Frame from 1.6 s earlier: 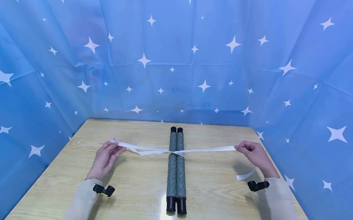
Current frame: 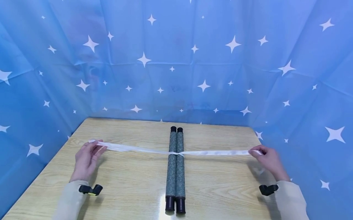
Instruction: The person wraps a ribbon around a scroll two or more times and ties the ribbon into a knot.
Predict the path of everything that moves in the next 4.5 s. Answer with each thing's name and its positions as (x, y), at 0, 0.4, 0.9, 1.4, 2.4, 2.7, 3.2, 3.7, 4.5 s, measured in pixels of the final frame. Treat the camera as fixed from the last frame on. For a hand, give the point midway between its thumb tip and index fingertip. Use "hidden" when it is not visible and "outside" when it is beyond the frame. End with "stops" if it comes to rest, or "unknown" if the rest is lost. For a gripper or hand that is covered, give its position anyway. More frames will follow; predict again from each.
left hand: (101, 142) (79, 143) (78, 145) (128, 147) (163, 161) (163, 160) (163, 160) (165, 152) (174, 147)
right hand: (254, 151) (267, 153) (264, 152) (252, 152) (254, 165) (254, 165) (256, 166) (249, 156) (230, 140)

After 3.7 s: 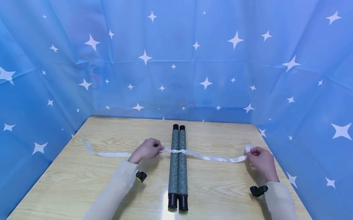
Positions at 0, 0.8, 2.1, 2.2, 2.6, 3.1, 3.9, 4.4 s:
left hand: (167, 150) (176, 145) (181, 145) stops
right hand: (253, 154) (233, 138) (193, 133) (189, 132) (178, 133) (184, 133) (184, 145) (183, 144)

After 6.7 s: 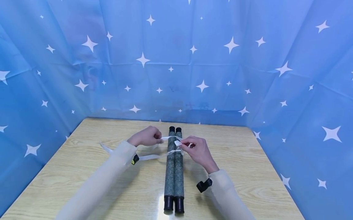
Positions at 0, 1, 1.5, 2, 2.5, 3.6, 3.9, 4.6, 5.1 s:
left hand: (165, 143) (171, 158) (185, 172) (174, 161) (182, 146) (179, 144) (178, 143) (178, 143) (174, 144)
right hand: (183, 145) (183, 144) (183, 144) (182, 144) (182, 144) (188, 154) (189, 169) (193, 180) (214, 178)

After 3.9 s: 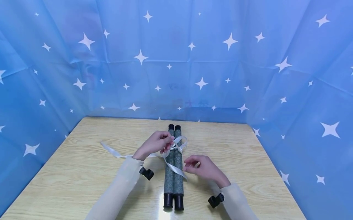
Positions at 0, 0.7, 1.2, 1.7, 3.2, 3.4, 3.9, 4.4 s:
white satin ribbon: (176, 146) (176, 147) (175, 149) (175, 151) (177, 152) stops
left hand: (177, 141) (176, 141) (173, 142) (167, 142) (178, 153) (181, 157) stops
right hand: (188, 167) (192, 178) (213, 175) (227, 179) (211, 157) (202, 152) (184, 142) (182, 144)

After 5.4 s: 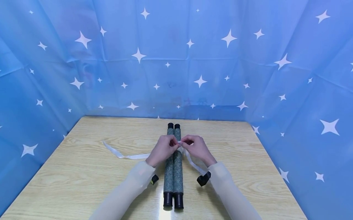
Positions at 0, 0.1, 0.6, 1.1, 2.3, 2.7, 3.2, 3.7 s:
left hand: (183, 146) (183, 145) (181, 144) (181, 143) (165, 142) (162, 137) (162, 138) (160, 141)
right hand: (184, 143) (184, 143) (182, 144) (182, 144) (190, 142) (197, 141) (208, 141) (215, 145)

